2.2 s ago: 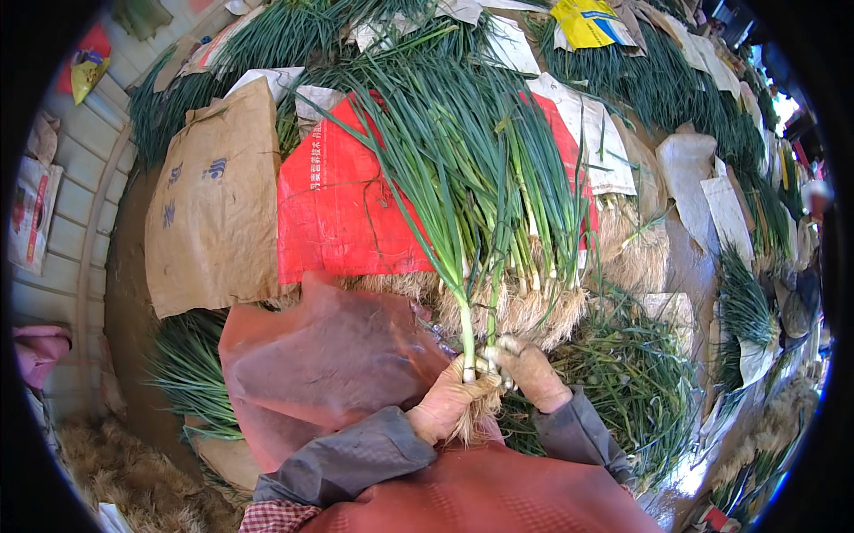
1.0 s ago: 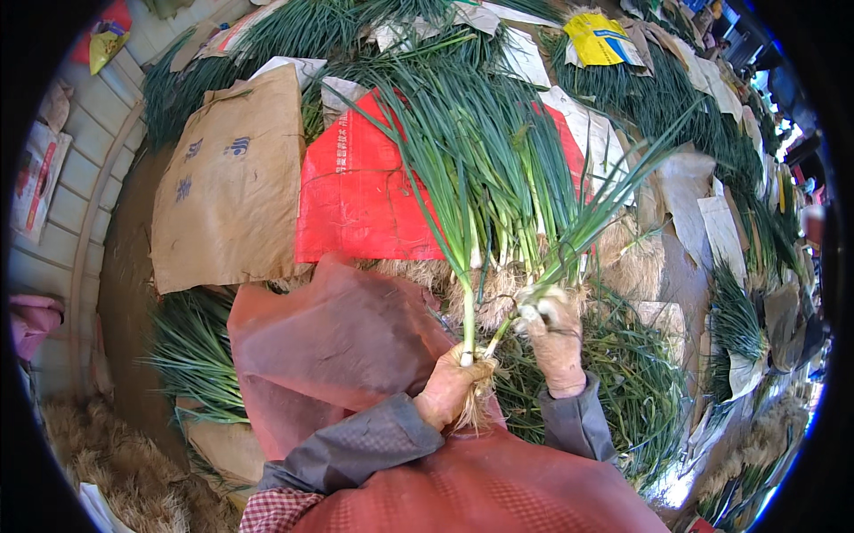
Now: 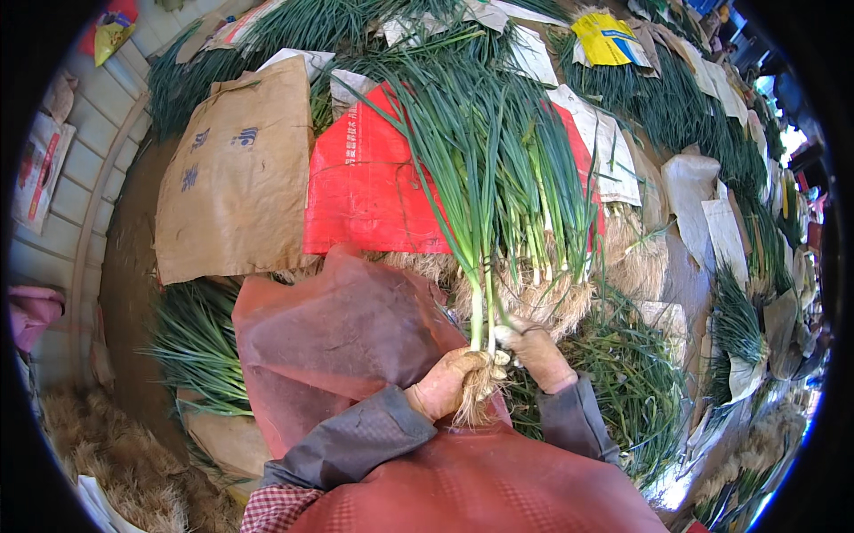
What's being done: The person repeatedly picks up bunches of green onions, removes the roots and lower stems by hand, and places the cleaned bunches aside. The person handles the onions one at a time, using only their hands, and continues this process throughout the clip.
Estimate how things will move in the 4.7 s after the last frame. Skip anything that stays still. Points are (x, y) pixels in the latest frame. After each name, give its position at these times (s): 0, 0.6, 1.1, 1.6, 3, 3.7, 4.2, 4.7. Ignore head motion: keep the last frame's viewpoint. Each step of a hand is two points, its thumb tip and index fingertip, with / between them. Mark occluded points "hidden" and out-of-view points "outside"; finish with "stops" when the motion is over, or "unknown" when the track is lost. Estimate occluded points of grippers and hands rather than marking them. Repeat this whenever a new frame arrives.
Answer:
bunch of green onions: (478, 253) (469, 260) (458, 247) (342, 233) (470, 262) (452, 251) (455, 263) (455, 269)
left hand: (483, 359)/(500, 358) (471, 365)/(492, 365) (455, 343)/(487, 342) (330, 369)/(366, 367) (501, 365)/(501, 350) (469, 362)/(486, 351) (478, 370)/(488, 355) (490, 373)/(487, 355)
right hand: (495, 333)/(489, 332) (480, 344)/(474, 337) (473, 266)/(479, 242) (631, 395)/(636, 394) (572, 347)/(568, 355) (536, 281)/(527, 283) (529, 360)/(527, 365) (532, 357)/(530, 362)

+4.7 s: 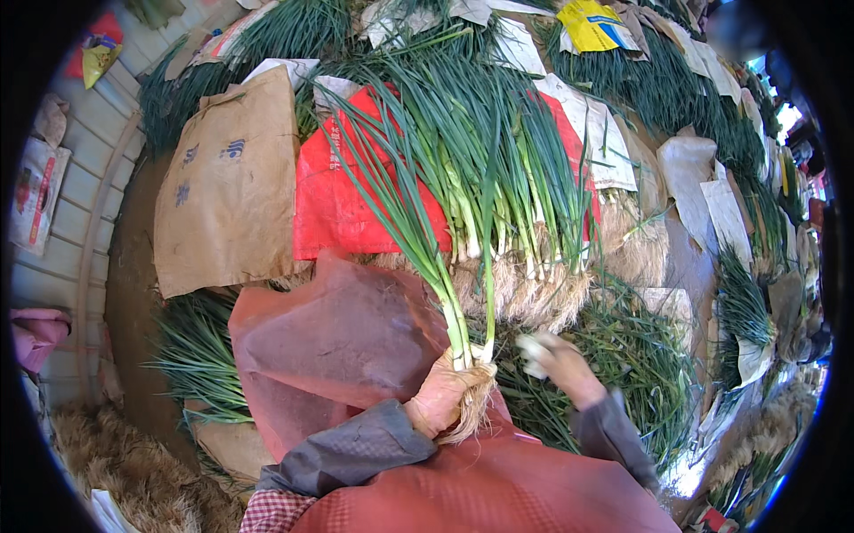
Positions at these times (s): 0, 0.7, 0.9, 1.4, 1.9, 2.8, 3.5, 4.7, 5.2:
bunch of green onions: (447, 266) (450, 267) (445, 266) (448, 254) (437, 256) (449, 248) (458, 264) (460, 259) (456, 266)
left hand: (487, 370)/(483, 352) (493, 375)/(490, 361) (490, 373)/(487, 359) (492, 364)/(499, 348) (479, 386)/(500, 368) (495, 358)/(499, 344) (496, 359)/(492, 344) (492, 369)/(502, 355) (491, 370)/(492, 360)
right hand: (531, 353)/(529, 358) (489, 342)/(495, 345) (496, 345)/(497, 349) (463, 255)/(455, 234) (575, 383)/(577, 378) (512, 290)/(510, 291) (593, 414)/(595, 415) (500, 282)/(493, 288) (544, 410)/(547, 406)

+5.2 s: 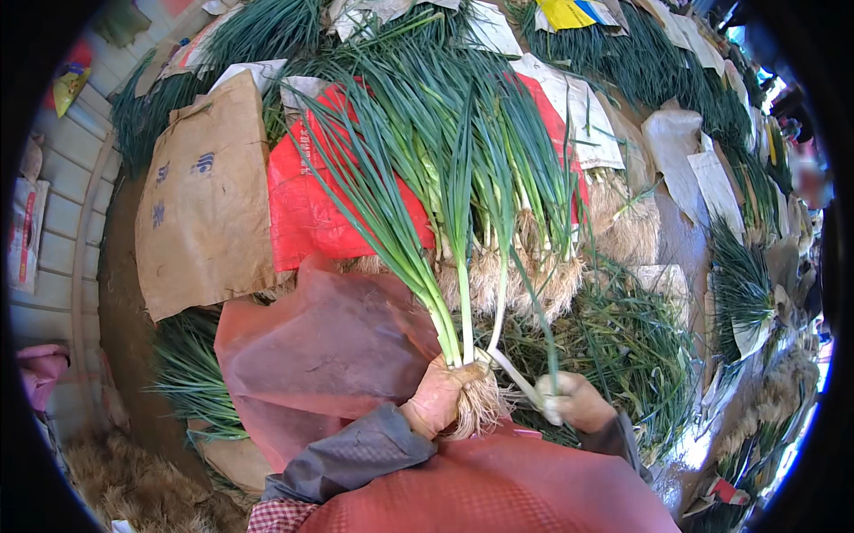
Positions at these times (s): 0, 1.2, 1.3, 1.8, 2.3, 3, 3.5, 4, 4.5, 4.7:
bunch of green onions: (438, 264) (442, 275) (441, 274) (431, 275) (409, 268) (407, 256) (415, 252) (437, 265) stops
left hand: (484, 369)/(483, 358) (483, 362)/(504, 348) (483, 365)/(500, 349) (472, 386)/(492, 379) (461, 404)/(476, 391) (470, 375)/(480, 353) (485, 351)/(493, 334) (499, 371)/(503, 352) (500, 375)/(501, 360) (497, 369)/(497, 357)
right hand: (542, 404)/(545, 400) (604, 418)/(608, 397) (553, 390)/(553, 367) (440, 276)/(435, 260) (582, 364)/(586, 345) (554, 360)/(558, 365) (518, 278)/(524, 286) (492, 312)/(490, 313) (507, 269)/(506, 274) (523, 301)/(526, 310)

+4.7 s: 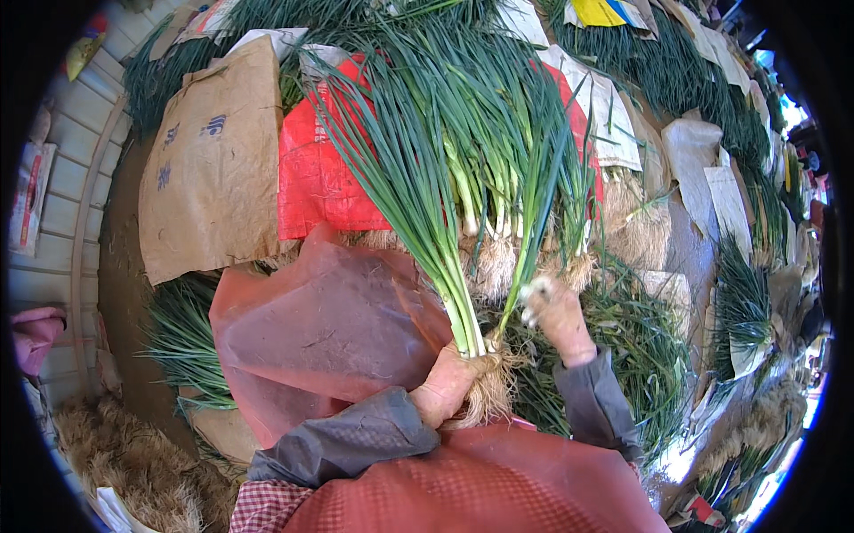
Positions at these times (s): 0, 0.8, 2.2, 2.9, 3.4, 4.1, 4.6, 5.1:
left hand: (496, 359)/(498, 346) (493, 362)/(501, 348) (484, 360)/(491, 340) (490, 363)/(497, 347) (492, 363)/(496, 345) (485, 364)/(491, 340) (483, 365)/(491, 344) (478, 367)/(488, 343)
right hand: (528, 290)/(530, 300) (493, 333)/(499, 328) (509, 317)/(512, 318) (533, 362)/(524, 374) (499, 317)/(505, 316) (515, 313)/(507, 309) (511, 343)/(509, 326) (535, 305)/(525, 288)

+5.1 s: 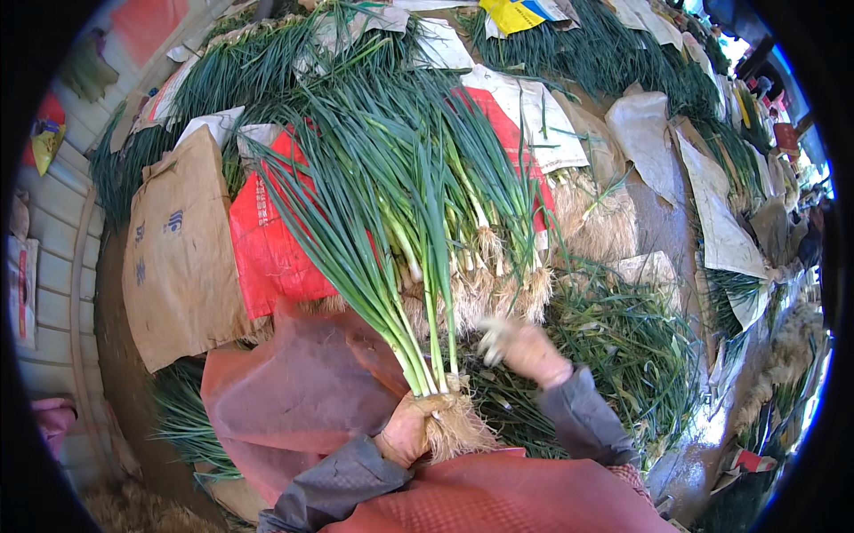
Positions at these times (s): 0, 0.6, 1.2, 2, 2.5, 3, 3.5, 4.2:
bunch of green onions: (398, 293) (370, 289) (384, 299) (392, 302) (397, 306) (400, 314) (402, 306) (387, 307)
left hand: (448, 404)/(457, 378) (433, 391)/(437, 367) (454, 390)/(447, 364) (462, 398)/(441, 353) (450, 408)/(440, 355) (449, 418)/(450, 362) (445, 383)/(460, 369) (426, 390)/(445, 369)
right hand: (497, 333)/(486, 318) (505, 259)/(510, 237) (426, 369)/(436, 355) (454, 388)/(454, 366) (444, 374)/(443, 374) (462, 390)/(463, 397) (466, 426)/(473, 433) (493, 281)/(499, 272)

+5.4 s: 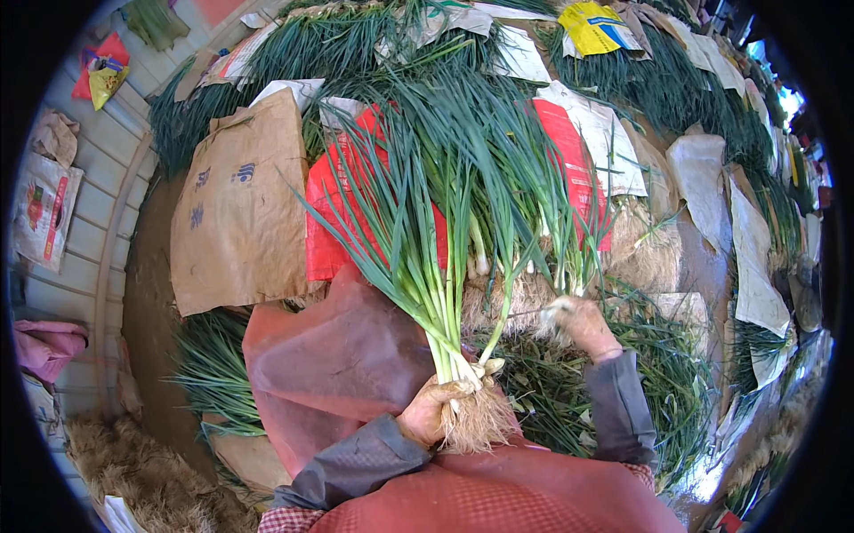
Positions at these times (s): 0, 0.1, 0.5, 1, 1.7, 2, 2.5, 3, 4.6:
right hand: (539, 319)/(538, 316) (534, 317)/(537, 294) (485, 366)/(478, 360) (496, 358)/(487, 346) (537, 378)/(527, 368) (532, 296)/(523, 292) (555, 417)/(557, 411) (483, 356)/(485, 341) (537, 333)/(527, 323)

